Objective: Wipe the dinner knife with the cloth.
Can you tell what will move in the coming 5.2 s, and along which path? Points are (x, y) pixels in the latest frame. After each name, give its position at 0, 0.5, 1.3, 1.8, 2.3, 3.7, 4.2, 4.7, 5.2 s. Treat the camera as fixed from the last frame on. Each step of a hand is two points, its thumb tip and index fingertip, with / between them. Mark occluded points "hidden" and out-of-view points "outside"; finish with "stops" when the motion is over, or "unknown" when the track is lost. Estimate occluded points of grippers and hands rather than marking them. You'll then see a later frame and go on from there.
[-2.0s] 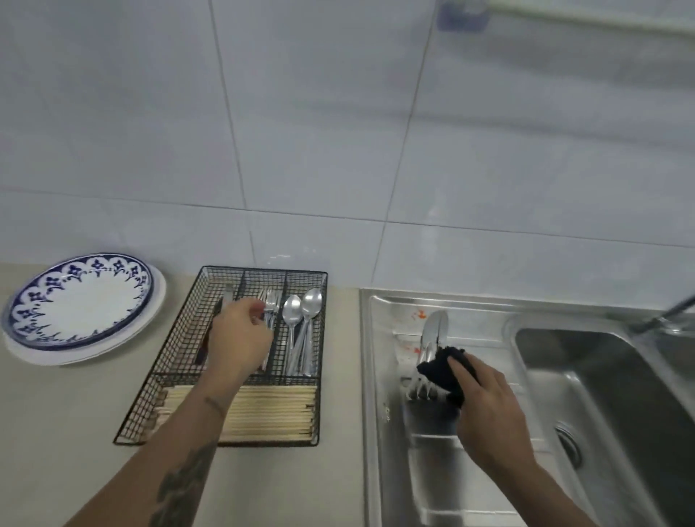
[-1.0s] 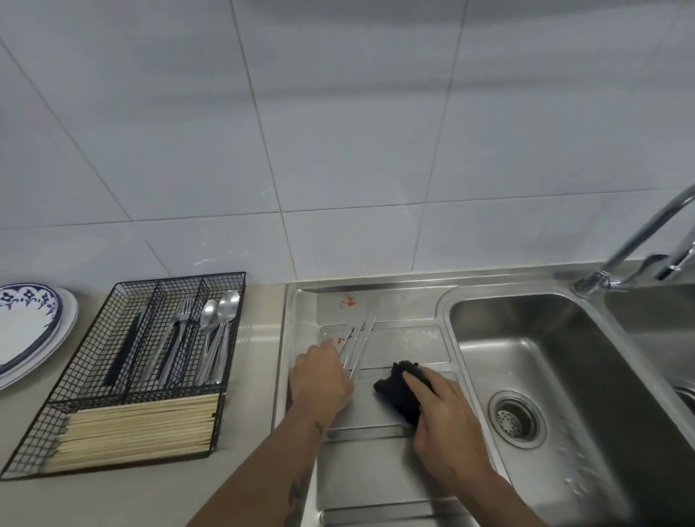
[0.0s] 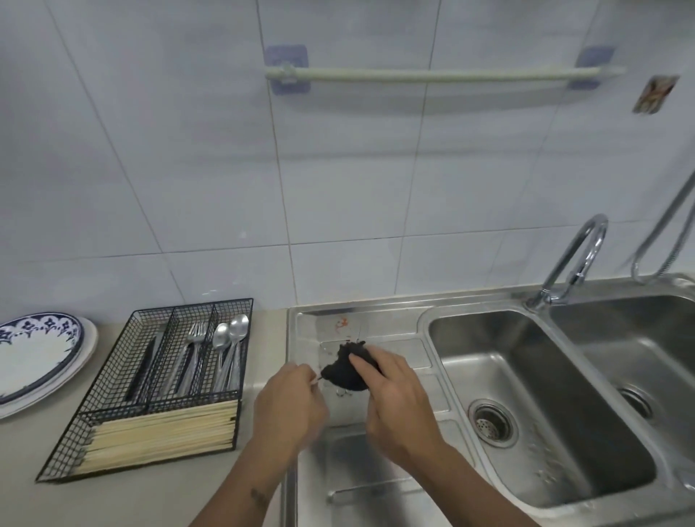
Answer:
black cloth: (347, 368) (360, 372) (354, 403) (375, 403) (359, 414) (389, 387) (356, 397) (348, 394) (343, 393)
steel dinner knife: (320, 378) (327, 386) (325, 414) (346, 419) (344, 429) (318, 408) (313, 380) (312, 382) (298, 380)
left hand: (314, 376)/(319, 377) (309, 388)/(317, 390) (321, 409)/(325, 419) (337, 417)/(339, 437) (343, 429)/(336, 453) (321, 408)/(328, 411) (312, 378)/(317, 370) (311, 379)/(315, 372) (295, 377)/(299, 369)
right hand: (373, 394)/(354, 356) (387, 416)/(366, 367) (391, 436)/(364, 393) (402, 448)/(382, 396) (400, 467)/(369, 413) (419, 427)/(399, 377) (375, 467)/(363, 384) (379, 447)/(361, 387) (369, 457)/(348, 389)

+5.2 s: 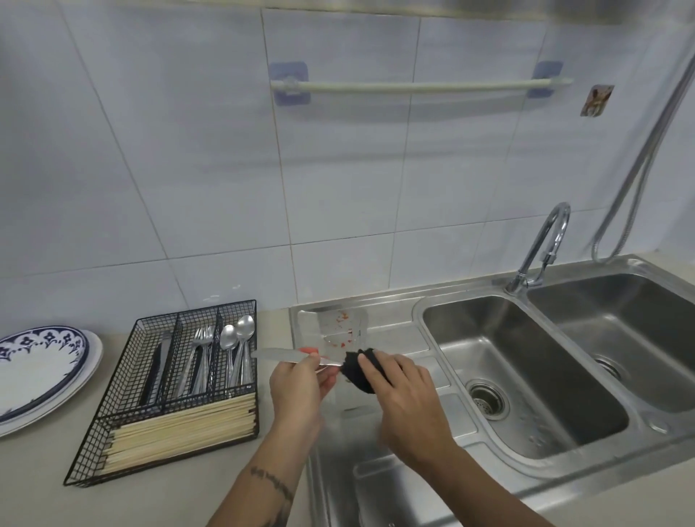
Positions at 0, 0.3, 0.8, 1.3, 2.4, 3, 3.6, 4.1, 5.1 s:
black cloth: (359, 369) (365, 363) (348, 379) (348, 379) (298, 368) (344, 360) (389, 381) (390, 386) (392, 350)
steel dinner knife: (319, 361) (316, 358) (307, 369) (305, 371) (150, 350) (151, 372) stops
steel dinner knife: (353, 340) (353, 340) (353, 340) (353, 340) (353, 340) (353, 340) (353, 340) (358, 337) (367, 371)
left hand: (315, 358)/(318, 351) (316, 354)/(315, 349) (306, 361)/(306, 360) (298, 363)/(305, 366) (149, 335)/(153, 344) (199, 342)/(205, 326) (356, 352)/(353, 354) (366, 357)/(361, 352) (361, 374)/(362, 366)
right hand: (388, 424)/(364, 365) (392, 408)/(371, 354) (373, 421)/(354, 369) (366, 438)/(352, 378) (325, 395)/(300, 355) (363, 387)/(346, 344) (391, 399)/(391, 366) (407, 421)/(386, 380) (413, 375)/(398, 341)

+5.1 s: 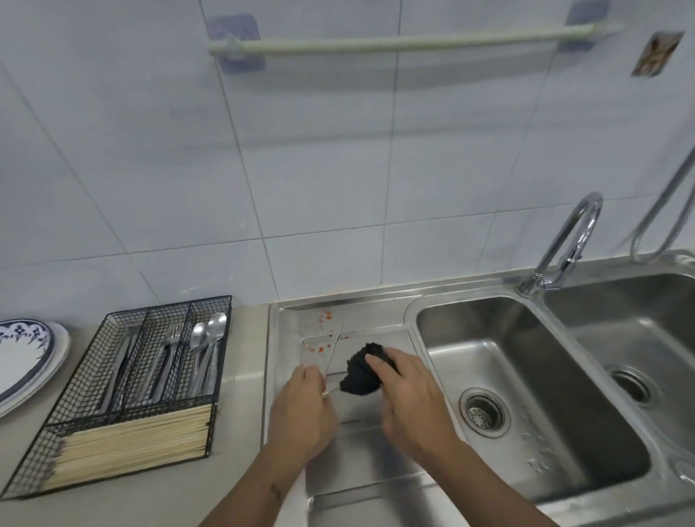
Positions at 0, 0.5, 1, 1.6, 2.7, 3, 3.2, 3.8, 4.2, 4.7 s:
black cloth: (363, 369) (356, 375) (335, 400) (338, 405) (338, 408) (329, 412) (298, 412) (280, 411) (248, 389) (289, 380)
steel dinner knife: (336, 390) (322, 391) (309, 411) (312, 424) (276, 373) (287, 386) (276, 380) (181, 387) (114, 370) (112, 364)
left hand: (325, 394)/(327, 387) (294, 391)/(298, 390) (298, 412)/(304, 418) (297, 426)/(300, 438) (281, 372)/(287, 377) (277, 375)/(295, 387) (268, 377)/(284, 386) (158, 378)/(176, 386) (107, 370)/(126, 361) (108, 371)/(113, 372)
right hand: (385, 400)/(370, 360) (379, 414)/(364, 366) (361, 440)/(342, 391) (372, 455)/(348, 391) (355, 441)/(346, 384) (333, 450)/(330, 390) (316, 445)/(303, 384) (287, 453)/(276, 390) (268, 409)/(247, 364) (311, 405)/(288, 360)

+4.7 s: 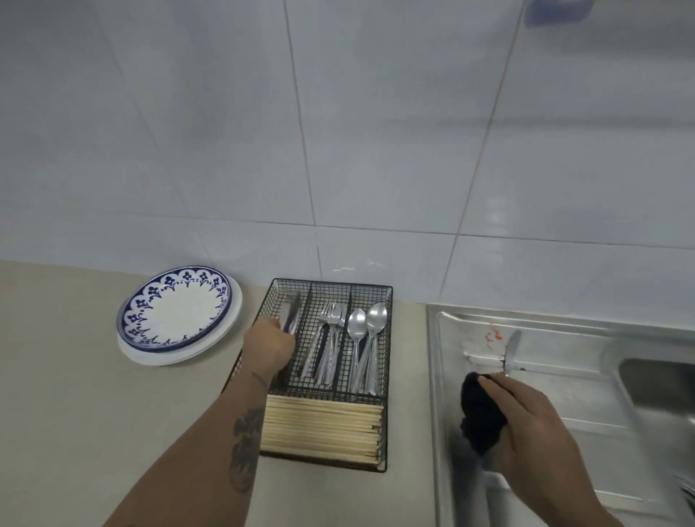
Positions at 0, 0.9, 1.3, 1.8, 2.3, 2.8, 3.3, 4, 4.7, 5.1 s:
black cloth: (480, 412) (557, 449) (549, 453) (579, 473) (578, 450) (647, 475) (620, 516) outside outside (679, 512)
steel dinner knife: (509, 358) (509, 358) (514, 387) (517, 420) (537, 453) (565, 464) (566, 499) (620, 514) (616, 466) (537, 457)
left hand: (283, 340)/(285, 341) (502, 404)/(498, 393) (508, 415)/(497, 400) (506, 435)/(502, 414) (542, 456)/(540, 463) (542, 474)/(555, 489) (579, 510)/(579, 517) outside outside (598, 492)/(607, 493)
right hand: (506, 451)/(482, 388) (555, 473)/(560, 420) (552, 487)/(535, 447) (604, 507)/(578, 459) (588, 501)/(581, 441) outside/(662, 459) outside/(630, 510) outside outside outside/(693, 494)

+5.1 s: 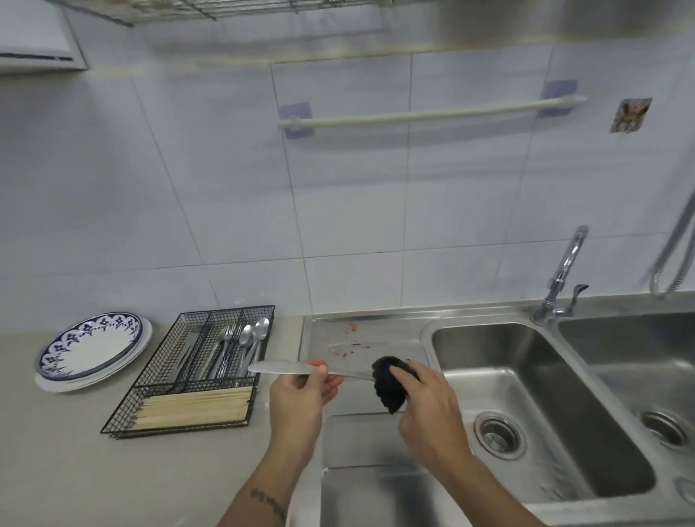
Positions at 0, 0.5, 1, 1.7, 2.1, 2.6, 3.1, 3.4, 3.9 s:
black cloth: (389, 382) (268, 364) (251, 361) (275, 377) (283, 383) (305, 409) (395, 467) (413, 465) (419, 455)
steel dinner knife: (316, 371) (233, 362) (200, 363) (189, 346) stops
left hand: (321, 367)/(326, 367) (222, 351)/(228, 363) (179, 348)/(188, 359) (173, 354)/(173, 347) (183, 355)/(189, 341) (300, 407)/(307, 407) (367, 432)/(385, 424) (376, 428)/(384, 410) (414, 471)/(408, 428)
right hand: (406, 415)/(393, 369) (278, 399)/(267, 356) (264, 389)/(251, 352) (286, 396)/(277, 368) (291, 400)/(288, 370) (301, 427)/(309, 385) (426, 436)/(411, 403) (453, 439)/(439, 413) (441, 477)/(436, 431)

